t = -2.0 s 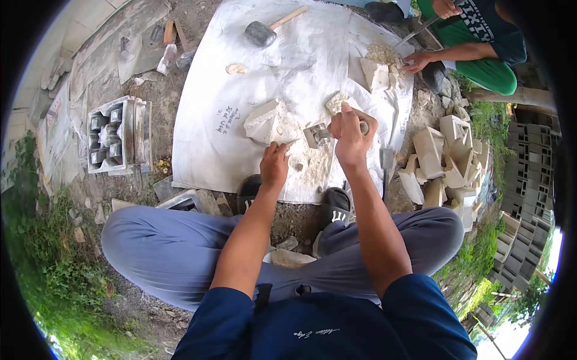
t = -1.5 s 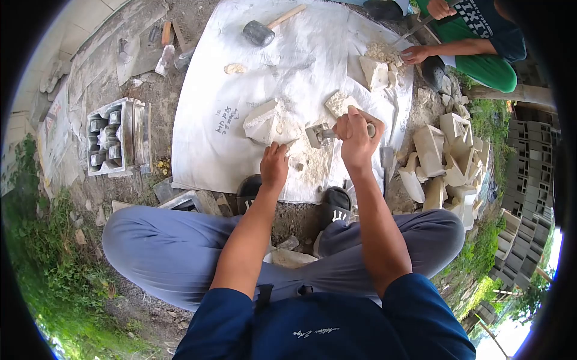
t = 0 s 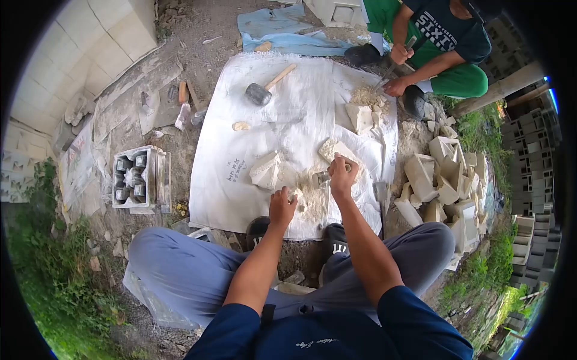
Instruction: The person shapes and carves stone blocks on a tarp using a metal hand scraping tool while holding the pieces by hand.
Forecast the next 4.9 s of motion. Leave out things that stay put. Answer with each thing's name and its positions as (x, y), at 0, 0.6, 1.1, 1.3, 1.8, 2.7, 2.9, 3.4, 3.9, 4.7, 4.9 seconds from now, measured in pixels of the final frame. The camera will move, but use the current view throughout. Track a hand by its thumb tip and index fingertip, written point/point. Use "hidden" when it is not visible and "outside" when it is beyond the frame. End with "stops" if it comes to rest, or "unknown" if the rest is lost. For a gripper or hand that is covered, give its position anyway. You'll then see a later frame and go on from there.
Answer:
metal hammer with pipe handle: (330, 175) (321, 179) (323, 179) (322, 176) (317, 177) (314, 180) (317, 174) (312, 173) (309, 176) (317, 170) (321, 165)
small cream stone chunk: (295, 195) (283, 189) (286, 197) stops
left hand: (296, 196)/(287, 190) (283, 189)/(275, 187) (288, 203)/(281, 194) (288, 203)/(282, 193) (287, 170)/(280, 160) (256, 158)/(253, 143) (253, 156)/(252, 141) (252, 158)/(251, 143) (248, 155)/(247, 139) (248, 158)/(245, 144) (247, 154)/(244, 139)
right hand: (336, 153)/(333, 165) (327, 153)/(325, 170) (330, 154)/(329, 168) (328, 152)/(326, 170) (320, 150)/(319, 167) (319, 163)/(319, 178) (328, 149)/(326, 166) (318, 152)/(318, 169) (309, 154)/(311, 171) (321, 146)/(321, 165) (327, 136)/(325, 158)

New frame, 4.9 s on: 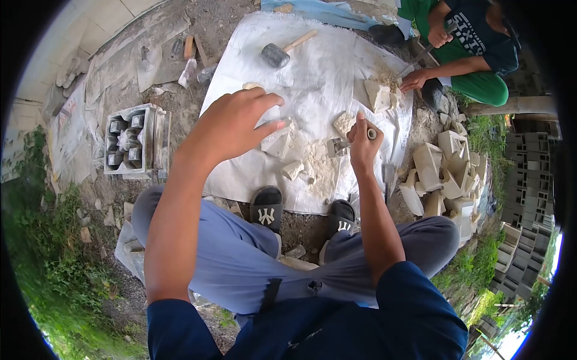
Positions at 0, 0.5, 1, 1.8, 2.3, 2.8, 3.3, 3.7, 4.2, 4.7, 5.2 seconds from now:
metal hammer with pipe handle: (348, 143) (346, 147) (341, 149) (335, 148) (343, 164) (331, 180) (330, 178) (343, 174) (350, 169) (370, 169) (365, 166)
left hand: (280, 123)/(275, 104) (280, 125)/(276, 104) (279, 129)/(274, 110) (283, 125)/(279, 106) (288, 129)/(283, 110) (297, 130)/(294, 112) (300, 135)/(295, 115) (302, 141)/(297, 120) (287, 192)/(287, 182) (306, 198)/(305, 191) (335, 177)/(332, 170)
right hand: (359, 114)/(353, 136) (362, 116)/(358, 143) (357, 121)/(352, 144) (351, 124)/(346, 146) (363, 137)/(360, 162) (353, 157)/(346, 180) (343, 158)/(339, 180) (368, 153)/(360, 174) (363, 141)/(358, 163) (401, 147)/(390, 163) (373, 139)/(363, 154)

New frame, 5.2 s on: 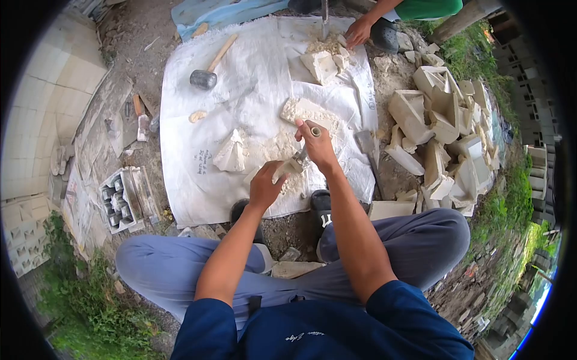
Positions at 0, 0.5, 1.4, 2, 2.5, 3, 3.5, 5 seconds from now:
metal hammer with pipe handle: (303, 151) (290, 166) (283, 165) (257, 159) (232, 144) (236, 143) (240, 141) (237, 150)
flat metal scraper: (370, 153) (371, 158) (353, 177) (329, 168) (303, 210) (299, 187) (304, 187) (313, 171)
left hand: (287, 172)/(282, 166) (305, 158)/(296, 165) (295, 160)/(292, 168) (263, 142)/(270, 157) (234, 126)/(243, 142) (244, 130)/(245, 145) (250, 131)/(251, 146) (247, 146)/(245, 152)
right hand: (297, 119)/(299, 138) (353, 131)/(354, 142) (345, 178)/(349, 187) (308, 181)/(319, 187) (298, 213)/(303, 219) (291, 184)/(299, 193) (298, 184)/(303, 194) (310, 166)/(316, 155)

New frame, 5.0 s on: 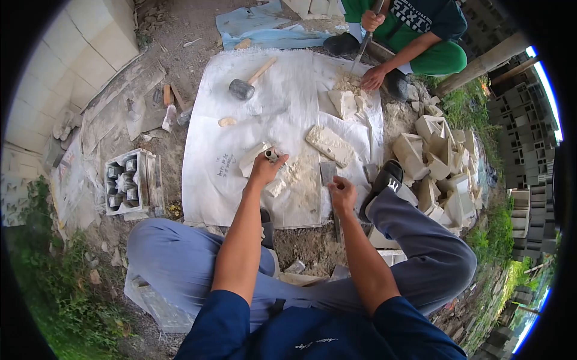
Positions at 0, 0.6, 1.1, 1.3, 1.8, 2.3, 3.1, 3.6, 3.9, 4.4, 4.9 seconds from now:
metal hammer with pipe handle: (272, 157) (292, 155) (303, 156) (310, 159) (325, 160) (312, 149) (305, 141) (301, 137) (301, 142) (298, 150) (296, 151)
left hand: (284, 155)/(279, 160) (281, 165)/(288, 151) (226, 115)/(229, 105) (239, 133)/(236, 121) (268, 147)/(259, 136) (265, 148)/(263, 141) stops
right hand: (330, 184)/(336, 176) (300, 156)/(299, 144) (301, 143)/(300, 155) (317, 140)/(310, 158) (334, 138)/(332, 160) (323, 125)/(322, 147) (318, 118)/(319, 141) (307, 116)/(307, 138) (308, 119)/(309, 137) (306, 128)/(307, 146) (305, 127)/(305, 147)

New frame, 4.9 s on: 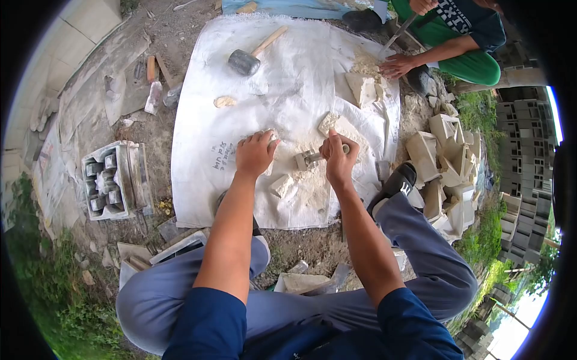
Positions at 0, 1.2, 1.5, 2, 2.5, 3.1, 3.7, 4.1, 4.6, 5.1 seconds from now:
metal hammer with pipe handle: (318, 157) (323, 164) (319, 173) (320, 168) (322, 160) (329, 158) (345, 159) (341, 162) (345, 162) (331, 146)
right hand: (332, 129)/(329, 153) (337, 141)/(334, 168) (332, 152)/(328, 174) (337, 146)/(331, 167) (323, 132)/(326, 154) (321, 137)/(327, 159) (351, 141)/(349, 166) (350, 143)/(347, 165) (366, 133)/(363, 160) (344, 111)/(340, 139)

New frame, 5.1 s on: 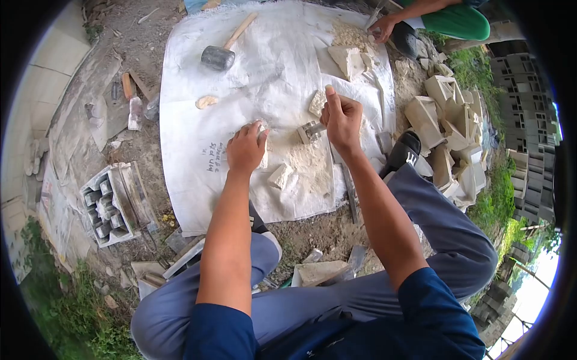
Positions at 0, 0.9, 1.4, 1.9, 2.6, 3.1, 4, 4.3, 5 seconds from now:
metal hammer with pipe handle: (321, 128) (310, 130) (312, 132) (323, 127) (333, 120) (331, 118) (323, 122) (327, 122) (308, 130)
right hand: (329, 88)/(330, 118) (314, 97)/(321, 123) (320, 96)/(327, 122) (332, 90)/(335, 116) (332, 85)/(346, 109) (329, 83)/(345, 105) (327, 87)/(340, 108) (340, 83)/(353, 108) (307, 100)/(323, 119)

